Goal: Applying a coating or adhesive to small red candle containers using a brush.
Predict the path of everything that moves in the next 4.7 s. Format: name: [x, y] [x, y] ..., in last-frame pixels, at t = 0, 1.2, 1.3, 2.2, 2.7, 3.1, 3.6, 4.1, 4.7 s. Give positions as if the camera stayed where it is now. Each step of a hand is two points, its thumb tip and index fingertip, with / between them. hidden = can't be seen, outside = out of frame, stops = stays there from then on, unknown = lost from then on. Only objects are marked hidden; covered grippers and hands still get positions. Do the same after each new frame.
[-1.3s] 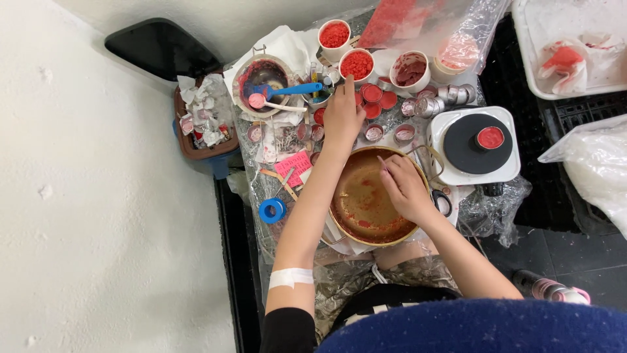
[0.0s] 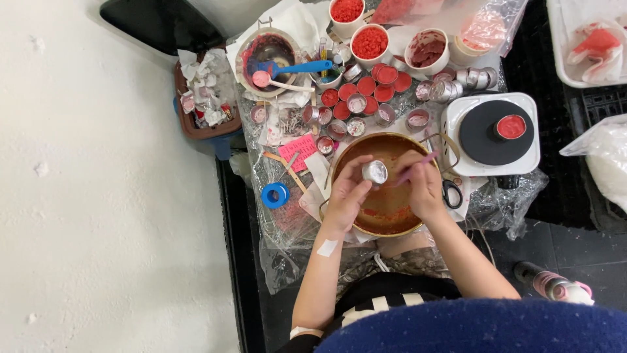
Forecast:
small silver candle tin: [375, 173] [368, 188] [368, 188] [368, 188] [373, 180] [372, 182] [365, 189] [365, 193] [366, 198]
thin pink applicator tool: [417, 167] [409, 185] [409, 184] [412, 184] [421, 166] [417, 166] [411, 182] stops
left hand: [371, 184]/[368, 158] [351, 182]/[375, 173] [350, 182]/[375, 172] [352, 183]/[375, 172] [374, 193]/[368, 163] [376, 195]/[370, 166] [351, 188]/[366, 179] [350, 189]/[367, 184] [354, 192]/[371, 189]
right hand: [412, 165]/[396, 172] [377, 184]/[390, 183] [378, 185]/[390, 182] [380, 183]/[393, 183] [398, 166]/[411, 163] [402, 165]/[410, 159] [385, 188]/[396, 180] [386, 189]/[393, 184] [384, 192]/[392, 186]

